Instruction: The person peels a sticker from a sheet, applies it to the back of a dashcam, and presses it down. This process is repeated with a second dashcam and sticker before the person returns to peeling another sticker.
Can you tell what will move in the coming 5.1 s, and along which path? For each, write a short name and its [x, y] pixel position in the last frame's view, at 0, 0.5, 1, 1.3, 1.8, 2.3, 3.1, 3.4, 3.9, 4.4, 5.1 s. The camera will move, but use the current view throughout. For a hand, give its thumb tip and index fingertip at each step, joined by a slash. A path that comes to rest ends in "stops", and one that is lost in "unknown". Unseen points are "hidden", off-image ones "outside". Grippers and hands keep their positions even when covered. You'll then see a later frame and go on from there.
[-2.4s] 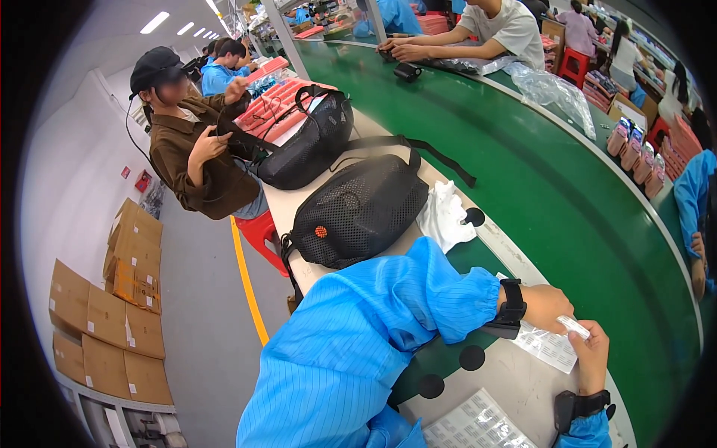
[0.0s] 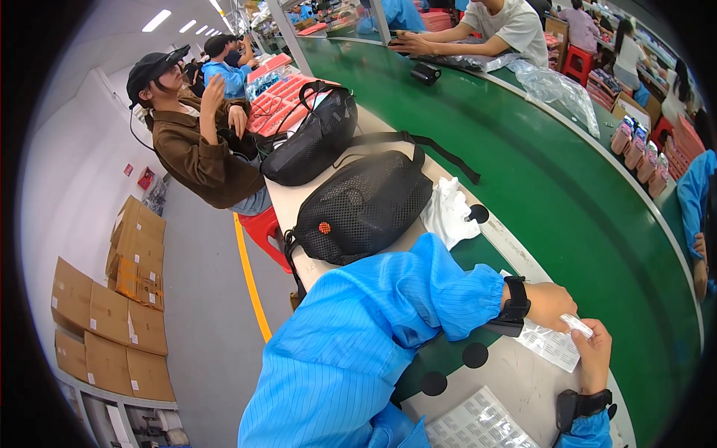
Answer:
small white sticker sheet: [551, 343] [552, 343] [551, 343] [551, 344] [548, 395] [530, 427] [527, 432] [516, 442] [556, 428] outside outside
left hand: [563, 334]/[563, 319] [563, 332]/[563, 318] [562, 332]/[562, 319] [562, 331]/[563, 317] [570, 361]/[566, 340] [579, 387]/[574, 366] [552, 398]/[550, 383] [559, 395]/[565, 379] unknown

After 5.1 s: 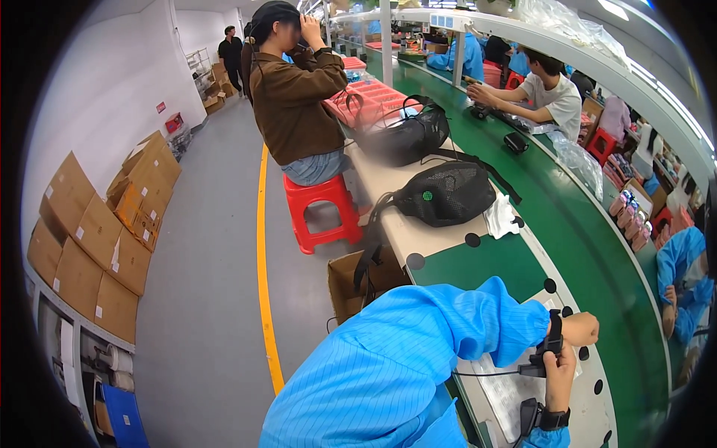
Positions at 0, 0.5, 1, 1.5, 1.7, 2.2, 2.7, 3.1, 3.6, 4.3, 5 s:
small white sticker sheet: [546, 305] [546, 305] [546, 305] [546, 305] [546, 305] [546, 305] [546, 305] [546, 305] [564, 351] [589, 331] [566, 325]
left hand: [590, 344]/[587, 340] [566, 381]/[598, 356] [454, 407]/[496, 396] [556, 342]/[565, 342] [569, 353]/[587, 347] [576, 295]/[612, 287] [628, 316]/[632, 335] [566, 269]/[569, 255] [549, 336]/[567, 311] [559, 329]/[564, 316] [560, 328]/[565, 318]
right hand: [543, 354]/[547, 347] [612, 344]/[604, 345] [593, 344]/[588, 346] [577, 358]/[576, 357] [557, 367]/[566, 357] [544, 373]/[552, 366] [526, 383]/[538, 368] [577, 339]/[579, 329] [559, 370]/[576, 347] [572, 349]/[577, 341] [572, 347]/[570, 345]

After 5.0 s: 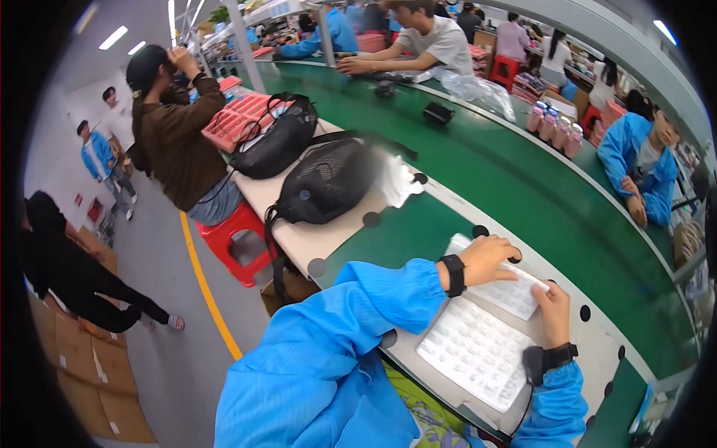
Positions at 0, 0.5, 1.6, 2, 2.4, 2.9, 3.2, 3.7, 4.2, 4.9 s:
small white sticker sheet: [502, 288] [510, 284] [495, 289] [496, 282] [505, 285] [504, 286] [504, 281] [493, 272] [506, 273] [523, 275]
small clear sticker: hidden hidden hidden hidden hidden hidden [548, 258] [548, 256] [558, 257] [570, 258]
left hand: [511, 275]/[513, 262] [516, 275]/[514, 261] [500, 277]/[500, 271] [501, 270]/[501, 262] [511, 274]/[513, 267] [513, 270]/[514, 264] [519, 262]/[524, 241] [444, 416]/outside [513, 297]/[524, 274] [508, 245]/[512, 224]
right hand: [535, 289]/[531, 286] [541, 280]/[538, 279] [529, 289]/[527, 283] [536, 285]/[536, 278] [548, 285]/[548, 281] [544, 284]/[557, 263] [536, 287]/[551, 264] [535, 286]/[551, 264] [538, 288]/[553, 265] [559, 280]/[570, 265]

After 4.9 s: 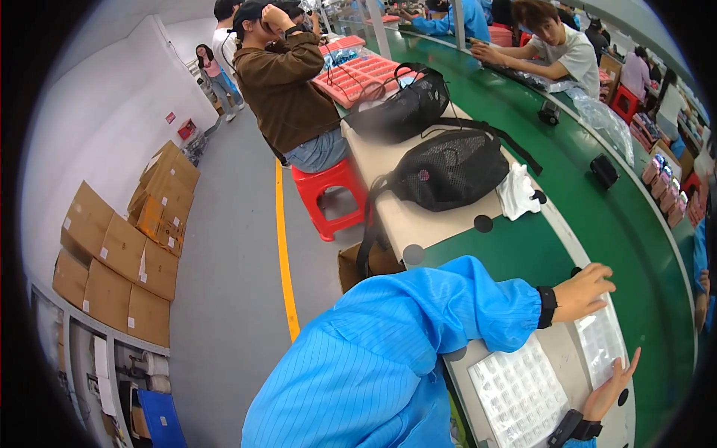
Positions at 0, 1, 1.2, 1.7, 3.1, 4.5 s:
black dashcam: [604, 171] [604, 171] [604, 171] [604, 171] [604, 171] [688, 300]
small clear sticker: [642, 340] hidden hidden hidden hidden [702, 303]
left hand: [601, 305]/[613, 284] [651, 371]/[670, 349] [645, 392]/[665, 370] [657, 360]/[652, 377] [633, 225]/[629, 202] [654, 298]/[664, 278]
right hand: [624, 359]/[638, 346] [615, 379]/[605, 354] [624, 386]/[619, 365] [615, 383]/[610, 359] [627, 343]/[623, 341] [665, 319]/[696, 312]

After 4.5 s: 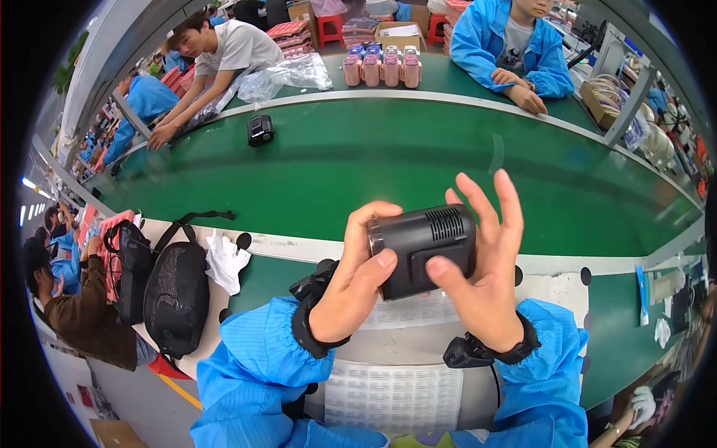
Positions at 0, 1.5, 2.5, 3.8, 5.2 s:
small white sticker sheet: [412, 311] [412, 311] [412, 311] [387, 257] [404, 286]
black dashcam: [421, 249] [410, 244] [465, 192] [483, 194] [483, 194]
small clear sticker: [496, 155] [431, 258] hidden hidden hidden
left hand: [389, 253]/[392, 203] [419, 278]/[392, 211] [401, 267]/[396, 223] [380, 250]/[374, 239] [406, 244]/[393, 253]
right hand: [436, 254]/[498, 170] [445, 270]/[454, 263] [469, 183]/[480, 168] [430, 241]/[428, 235] [474, 206]/[472, 199]

